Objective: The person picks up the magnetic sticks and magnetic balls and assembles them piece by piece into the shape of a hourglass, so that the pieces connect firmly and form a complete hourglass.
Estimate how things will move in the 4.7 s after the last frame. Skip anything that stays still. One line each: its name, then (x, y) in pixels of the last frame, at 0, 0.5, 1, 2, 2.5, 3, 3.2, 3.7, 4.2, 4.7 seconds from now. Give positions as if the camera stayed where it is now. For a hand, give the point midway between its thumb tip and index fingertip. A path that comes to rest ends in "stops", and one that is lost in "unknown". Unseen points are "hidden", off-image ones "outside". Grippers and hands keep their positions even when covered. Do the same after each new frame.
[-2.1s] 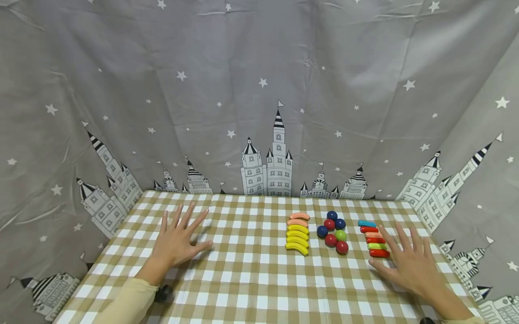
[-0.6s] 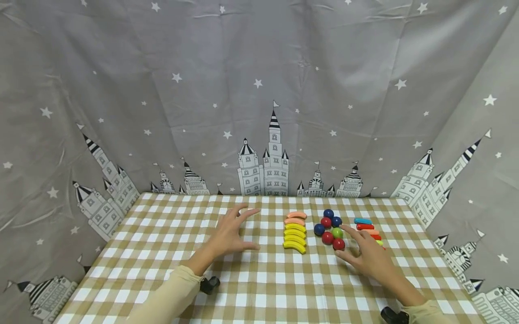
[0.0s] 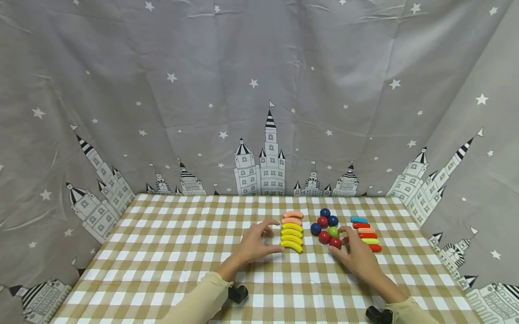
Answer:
yellow curved magnetic stick: (292, 246) (292, 245) (292, 244) (279, 249) (275, 251) (278, 252) (278, 252) (278, 251) (279, 252) (279, 256)
red magnetic ball: (335, 243) (336, 242) (336, 242) (329, 255) (326, 261) (327, 260) (326, 261) (327, 260) (321, 259) (304, 259)
left hand: (272, 236) (275, 240) (276, 242) (264, 249) (260, 251) (272, 250) stops
right hand: (323, 239) (323, 239) (325, 241) (319, 254) (316, 259) (316, 259) (315, 259) (315, 259) (310, 258) (292, 258)

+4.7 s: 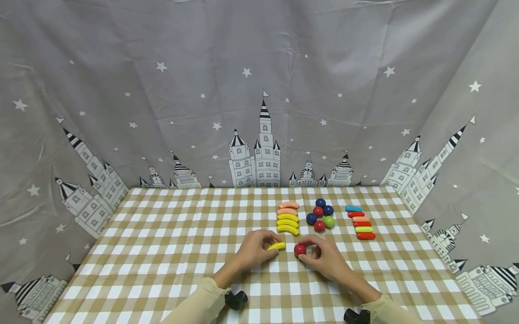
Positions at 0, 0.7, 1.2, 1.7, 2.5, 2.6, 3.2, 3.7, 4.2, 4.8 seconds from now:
yellow curved magnetic stick: (276, 247) (279, 249) (279, 249) (272, 251) (266, 252) (265, 252) (261, 255) (262, 255) (261, 257) (257, 261)
red magnetic ball: (300, 249) (294, 249) (294, 249) (287, 250) (280, 250) (280, 250) (274, 252) (274, 252) stops
left hand: (270, 245) (273, 249) (273, 250) (268, 251) (261, 252) (260, 252) (256, 253) (265, 251) stops
right hand: (288, 249) (283, 248) (284, 249) (276, 249) (270, 248) (269, 249) (277, 242) (282, 233) (282, 231) (285, 239)

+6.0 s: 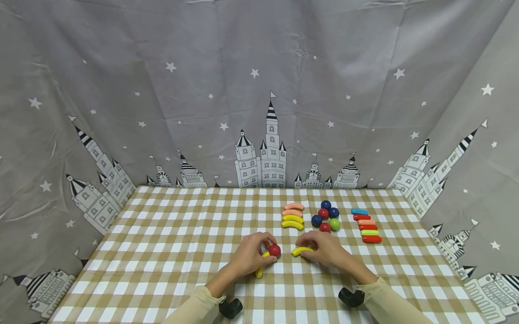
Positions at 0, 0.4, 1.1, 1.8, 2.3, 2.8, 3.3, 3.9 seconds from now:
yellow curved magnetic stick: (261, 263) (261, 263) (262, 263) (263, 265) (264, 266) (265, 267) (269, 274) (270, 275)
yellow curved magnetic stick: (302, 249) (301, 251) (307, 248) (307, 249) (298, 249) (293, 250) (290, 248) (288, 248)

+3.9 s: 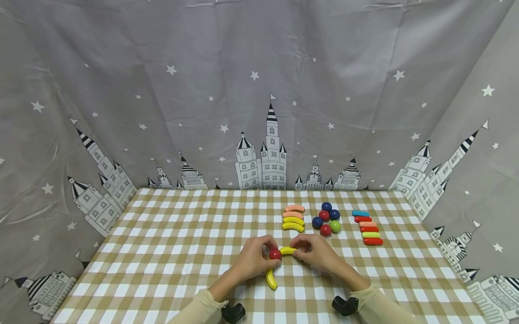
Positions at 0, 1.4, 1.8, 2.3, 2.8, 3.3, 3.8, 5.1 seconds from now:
green magnetic ball: (335, 226) (335, 226) (335, 226) (335, 226) (336, 229) (340, 239) (331, 249) (321, 251)
left hand: (270, 255) (267, 255) (267, 255) (266, 255) (267, 255) (267, 255) (267, 254) (281, 245)
right hand: (281, 249) (322, 225) (324, 223) (324, 225) (326, 228) (328, 238) (320, 247) (309, 249)

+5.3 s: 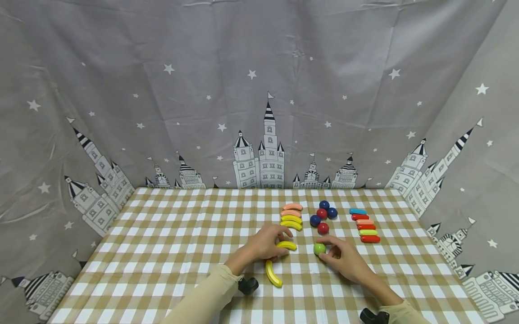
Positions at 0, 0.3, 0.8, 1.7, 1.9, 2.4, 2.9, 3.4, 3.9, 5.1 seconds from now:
yellow curved magnetic stick: (272, 275) (272, 276) (272, 276) (272, 275) (272, 277) (281, 283) (285, 287) (284, 286) (283, 286) (278, 289)
red magnetic ball: hidden hidden (270, 258) (270, 259) (270, 259) (273, 264) (273, 269) (272, 269) (271, 270) (265, 274)
yellow curved magnetic stick: (285, 244) (284, 245) (283, 242) (283, 242) (283, 242) (282, 245) (279, 247) (279, 247) (278, 247) (270, 250)
green magnetic ball: (319, 248) (319, 248) (319, 249) (303, 248) (300, 248) (299, 246) (294, 246) (293, 246) (291, 246) (282, 246)
left hand: (281, 244) (280, 244) (279, 244) (278, 243) (279, 243) (278, 245) (273, 247) stops
right hand: (307, 247) (307, 247) (307, 247) (291, 247) (289, 247) (288, 245) (283, 245) (284, 245) (286, 240) (286, 227)

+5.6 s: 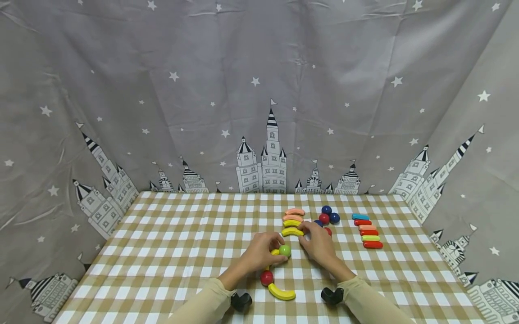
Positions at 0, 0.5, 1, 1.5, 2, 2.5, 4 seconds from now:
yellow curved magnetic stick: (293, 231) (296, 238) (302, 245) (300, 247) (302, 246) (307, 244) (310, 248)
right hand: (288, 233) (291, 239) (297, 248) (286, 244) (288, 244) (294, 243) (296, 246)

